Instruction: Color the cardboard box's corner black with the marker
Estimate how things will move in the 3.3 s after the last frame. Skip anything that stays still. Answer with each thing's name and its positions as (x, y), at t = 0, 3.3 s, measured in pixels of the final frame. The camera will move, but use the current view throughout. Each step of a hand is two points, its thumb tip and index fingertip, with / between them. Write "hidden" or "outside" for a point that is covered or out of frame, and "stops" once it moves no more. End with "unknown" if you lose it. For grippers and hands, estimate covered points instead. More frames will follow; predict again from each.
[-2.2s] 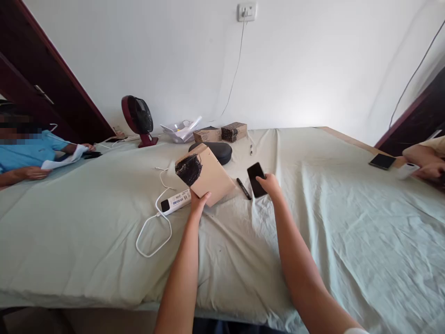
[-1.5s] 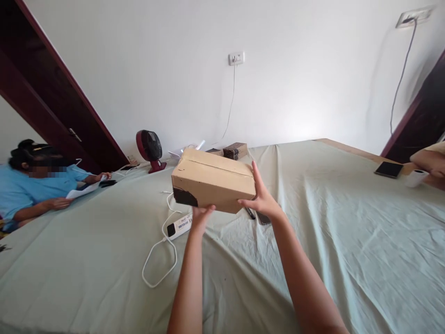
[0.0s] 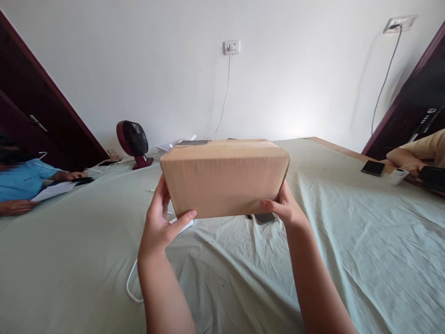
cardboard box with black corner: (225, 178) (228, 193)
left hand: (195, 208)/(170, 172) (219, 247)/(180, 169)

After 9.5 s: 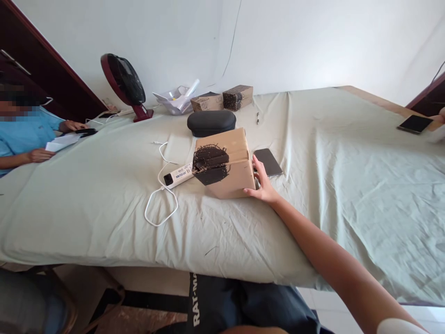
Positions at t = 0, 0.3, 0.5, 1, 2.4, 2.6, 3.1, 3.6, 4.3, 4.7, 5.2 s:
cardboard box with black corner: (224, 164) (224, 165) (226, 170) (220, 180) (221, 179) (221, 179) (224, 180) (229, 181) (221, 183) (229, 174) (221, 174)
black marker: hidden hidden (261, 167) (249, 159) hidden hidden hidden hidden hidden hidden (262, 182)
black marker cap: hidden hidden hidden (246, 153) hidden hidden hidden hidden hidden hidden (257, 182)
right hand: (243, 191)/(251, 155) (246, 188)/(249, 157) (250, 186)/(241, 164) (245, 169)/(243, 160) (243, 165)/(243, 168) (244, 159)/(241, 161) (244, 144)/(251, 157) (251, 161)/(259, 173) (251, 179)/(249, 182) (251, 184)/(248, 184) (251, 180)/(258, 188)

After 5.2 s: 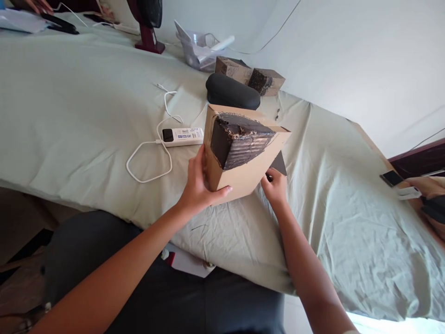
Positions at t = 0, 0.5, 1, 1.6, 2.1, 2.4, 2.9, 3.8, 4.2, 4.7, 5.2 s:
cardboard box with black corner: (242, 153) (217, 137) (216, 141) (212, 144) (211, 149) (209, 149) (211, 152) (218, 157) (223, 162) stops
black marker: (270, 178) (265, 174) (276, 192) (296, 172) (282, 184) (251, 176) (270, 167) (311, 150) (316, 136) (320, 131) (313, 132)
black marker cap: (268, 176) (260, 166) (262, 173) (256, 174) stops
left hand: (232, 189)/(203, 144) (218, 183)/(187, 140) (217, 181)/(188, 138) (217, 180)/(187, 137) (217, 184)/(192, 140) (215, 183)/(192, 142) (216, 185)/(194, 145) (213, 188)/(196, 145) stops
right hand: (261, 172)/(264, 182) (260, 172)/(256, 167) (268, 184)/(265, 164) (279, 170)/(276, 169) (228, 161)/(230, 164) (221, 158)/(216, 164) (231, 144)/(227, 146) (256, 137)/(263, 134) (263, 129)/(271, 132) (266, 124)/(273, 129) (264, 127)/(272, 131)

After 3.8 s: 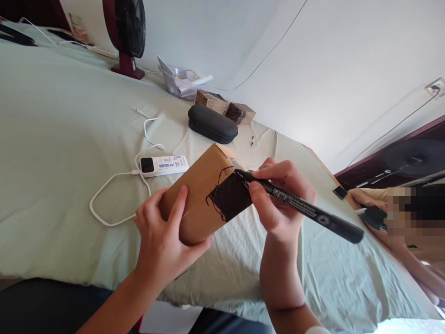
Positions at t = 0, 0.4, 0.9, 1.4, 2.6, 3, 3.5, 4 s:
cardboard box with black corner: (207, 193) (214, 197) (217, 195) (218, 192) (210, 182) (206, 181) (201, 181) (201, 173)
black marker: (298, 204) (297, 188) (298, 180) (292, 180) (298, 171) (288, 184) (269, 191) (182, 256)
left hand: (202, 225)/(186, 185) (200, 227)/(188, 187) (198, 227)/(186, 187) (198, 227)/(185, 186) (197, 222)/(169, 182) (198, 220)/(166, 181) (195, 217)/(164, 179) (177, 195)/(165, 181)
right hand: (250, 186)/(256, 185) (254, 178)/(261, 180) (255, 172)/(261, 176) (253, 174)/(260, 177) (265, 172)/(269, 174) (257, 177)/(261, 178) (244, 184)/(250, 188) (163, 229)/(150, 236)

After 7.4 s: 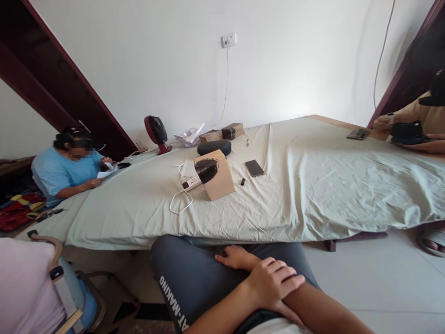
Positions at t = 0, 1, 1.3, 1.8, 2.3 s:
left hand: (308, 331)/(301, 279) (311, 304)/(309, 284) outside/(319, 290) (323, 326)/(307, 307) (310, 307)/(309, 312)

